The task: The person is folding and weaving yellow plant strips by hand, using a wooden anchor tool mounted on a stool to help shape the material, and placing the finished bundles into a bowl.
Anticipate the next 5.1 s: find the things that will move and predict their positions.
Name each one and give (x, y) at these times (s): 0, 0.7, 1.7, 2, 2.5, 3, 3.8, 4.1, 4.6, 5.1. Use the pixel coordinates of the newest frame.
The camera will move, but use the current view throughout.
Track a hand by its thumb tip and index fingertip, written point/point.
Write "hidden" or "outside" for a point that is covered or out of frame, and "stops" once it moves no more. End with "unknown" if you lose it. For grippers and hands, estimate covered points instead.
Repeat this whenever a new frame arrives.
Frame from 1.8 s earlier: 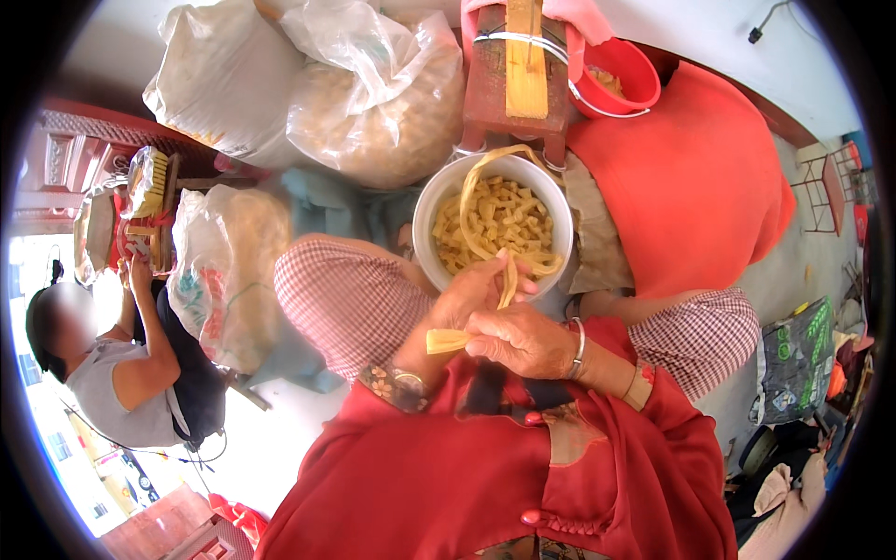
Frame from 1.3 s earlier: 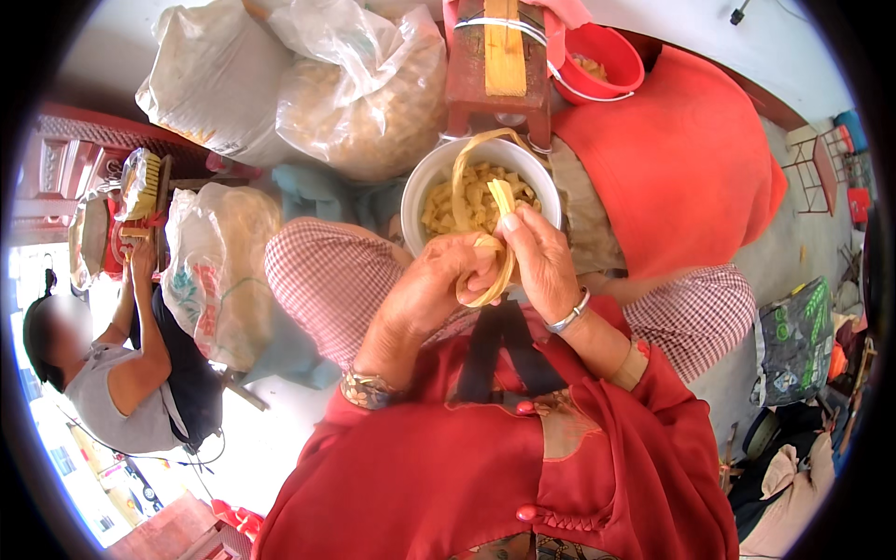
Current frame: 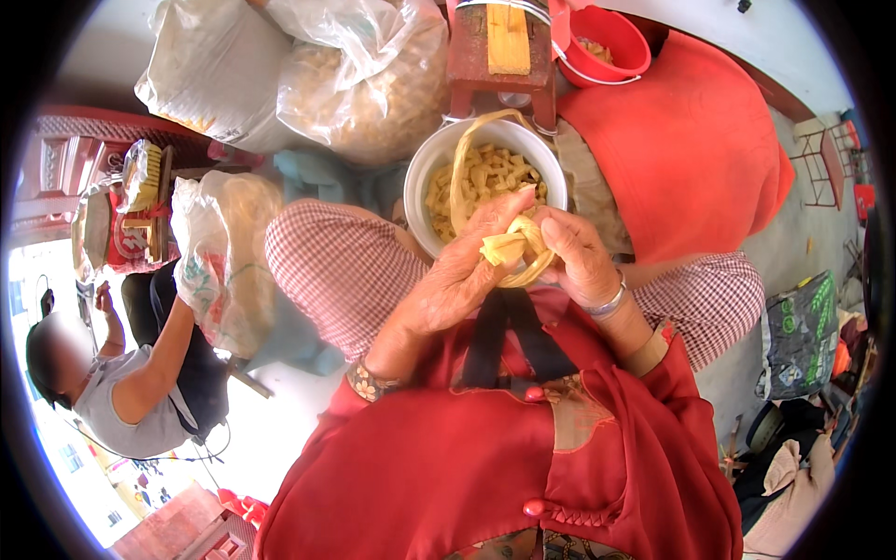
long yellow plant strip: (524, 231) (506, 238) (500, 235) (496, 232) (499, 212) (553, 132) (527, 198) (468, 215) (508, 243) (467, 252)
left hand: (522, 266)/(524, 193) (484, 211)/(536, 224) (484, 206)/(484, 215) (479, 211)/(476, 214) (450, 179)/(449, 182) outside/(480, 4) (477, 227)/(496, 231) (499, 232)/(511, 259) (491, 254)/(523, 272) (463, 200)/(487, 204)
right hand: (548, 220)/(514, 226) (550, 214)/(535, 213) (541, 262)/(552, 261) (541, 256)/(544, 243) (523, 218)/(533, 247) (556, 11)/(571, 33) (467, 275)/(465, 262) (465, 338)/(469, 338) (444, 409)/(446, 383) (462, 311)/(459, 341)

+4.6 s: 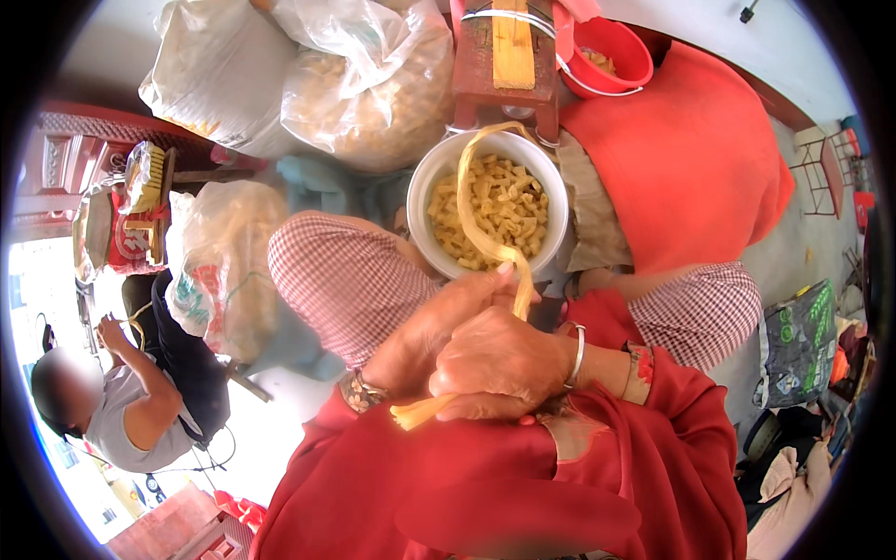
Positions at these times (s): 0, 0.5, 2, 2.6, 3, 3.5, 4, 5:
long yellow plant strip: (512, 259) (472, 266) (507, 278) (510, 271) (520, 262) (495, 263) (471, 240) (503, 191)
left hand: (496, 269)/(526, 287) (469, 214)/(492, 218) (522, 274)/(527, 229) (445, 226)/(507, 240) (412, 205)/(477, 213) (481, 240)/(489, 234) (446, 209)/(460, 221) (450, 163)/(447, 157)
right hand: (447, 419)/(450, 394) (467, 325)/(463, 353) (531, 252)/(505, 251) (545, 265)/(556, 267) (577, 260)/(581, 265) (508, 271)/(506, 277) (484, 249)/(503, 250) (532, 200)/(551, 228)

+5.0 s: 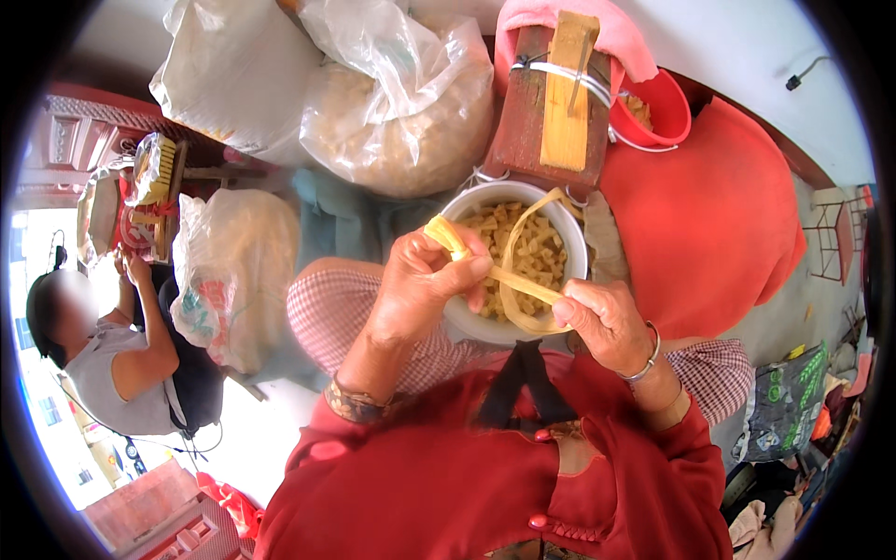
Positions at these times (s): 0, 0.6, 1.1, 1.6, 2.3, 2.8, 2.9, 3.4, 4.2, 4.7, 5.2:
long yellow plant strip: (532, 288) (621, 223) (537, 281) (497, 351) (485, 370) (514, 367) (524, 368) (532, 376) (539, 357) (531, 335) (509, 327)
left hand: (483, 255)/(480, 247) (538, 81)/(530, 91) (497, 274)/(499, 272) (495, 320)/(509, 335) (468, 359)/(477, 351) (515, 364)/(513, 344) (510, 372)/(519, 345) (541, 372)/(553, 325) (481, 310)/(533, 338) (515, 325)/(520, 319) (449, 288)/(453, 290)
right hand: (559, 302)/(570, 322) (605, 118)/(621, 128) (504, 352)/(511, 343) (456, 469)/(458, 453) (487, 346)/(488, 348) (512, 378)/(521, 347) (522, 374)/(527, 348) (541, 351)/(543, 329) (594, 345)/(587, 350) (550, 350)/(557, 340) (541, 345)/(554, 351)

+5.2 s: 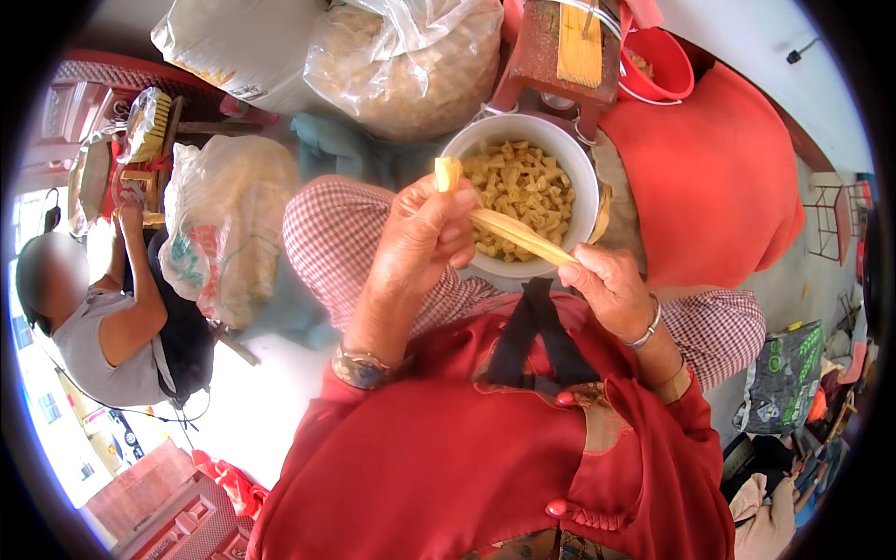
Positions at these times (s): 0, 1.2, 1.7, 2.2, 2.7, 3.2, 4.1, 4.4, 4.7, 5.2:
long yellow plant strip: (529, 238) (605, 27) (546, 195) (559, 227) (540, 278) (543, 289) (559, 286) (565, 291) (573, 265) (563, 258)
left hand: (467, 189)/(471, 193) outside/(564, 5) (507, 167)/(485, 153) (540, 241)/(546, 255) (524, 263)/(530, 261) (542, 259)/(537, 252) (573, 272)/(570, 235) (556, 252)/(583, 262) (513, 213)/(559, 230) (534, 221)/(539, 232)
right hand: (563, 262)/(575, 273) (627, 37)/(636, 60) (561, 209)/(560, 201) (500, 325)/(501, 320) (549, 243)/(547, 264) (562, 268)/(548, 273) (576, 261)/(557, 258) (582, 261)/(577, 235) (594, 273)/(601, 279) (586, 274)/(592, 271)

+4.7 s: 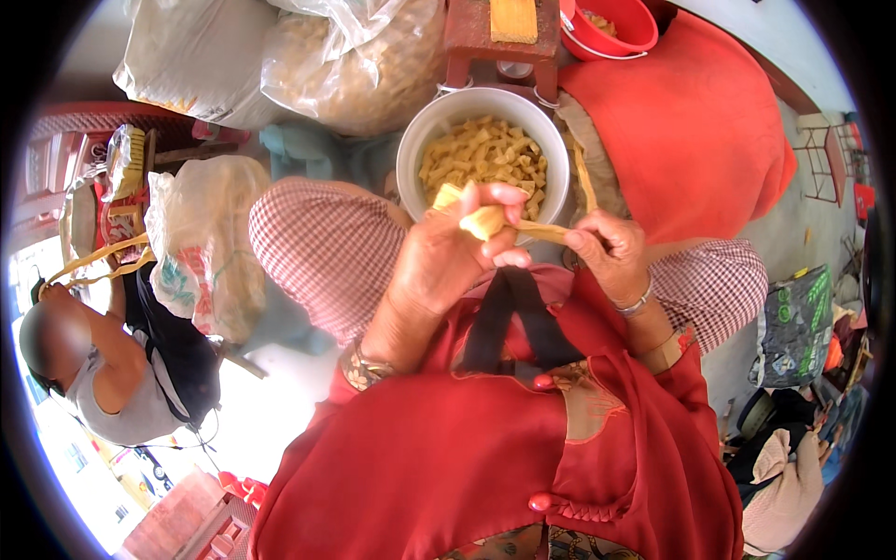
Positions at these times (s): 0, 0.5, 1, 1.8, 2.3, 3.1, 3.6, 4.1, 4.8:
long yellow plant strip: (539, 230) (532, 225) (498, 202) (554, 14) (529, 172) (505, 275) (498, 259) (508, 259) (511, 252)
left hand: (461, 183)/(514, 194) (491, 190)/(505, 202) (455, 170)/(464, 173) outside (491, 145)/(488, 149) (456, 229)/(452, 271) (492, 256)/(489, 244) (497, 239)/(505, 217) (480, 208)/(532, 211)
right hand: (566, 236)/(576, 242) (561, 240)/(567, 235) (521, 220)/(533, 235) (565, 15)/(578, 25) (496, 210)/(511, 209) (515, 243)/(497, 228) (500, 235)/(501, 256) (528, 231)/(515, 236) (537, 228)/(539, 212)

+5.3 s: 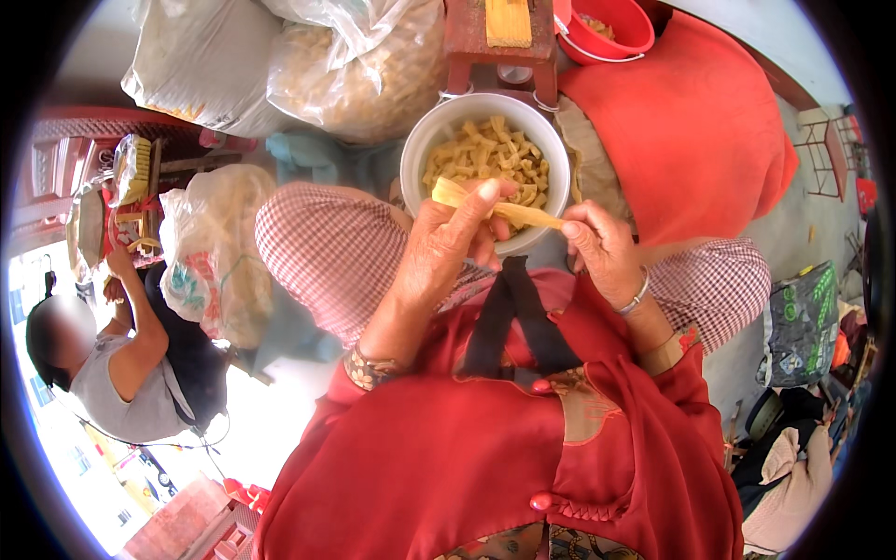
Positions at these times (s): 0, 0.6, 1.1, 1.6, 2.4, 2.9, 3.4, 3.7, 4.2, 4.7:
long yellow plant strip: (515, 213) (506, 129) (547, 18) (500, 195) (498, 187) (517, 242) (524, 235) (526, 237) (527, 241) (520, 240)
left hand: (487, 184)/(509, 196) (457, 99)/(461, 104) outside (482, 157)/(490, 166) (481, 207)/(477, 199) (498, 235)/(495, 219) (518, 236)/(529, 194) (549, 248)/(546, 189) (505, 189)/(558, 210) (508, 188)/(553, 219)
right hand: (565, 226)/(567, 228) (552, 144)/(565, 156) (555, 18)/(571, 30) (508, 201)/(521, 201) (507, 182)/(506, 200) (519, 218)/(516, 234) (543, 221)/(522, 225) (545, 218)/(518, 215) (581, 211)/(551, 200) (574, 226)/(563, 213)

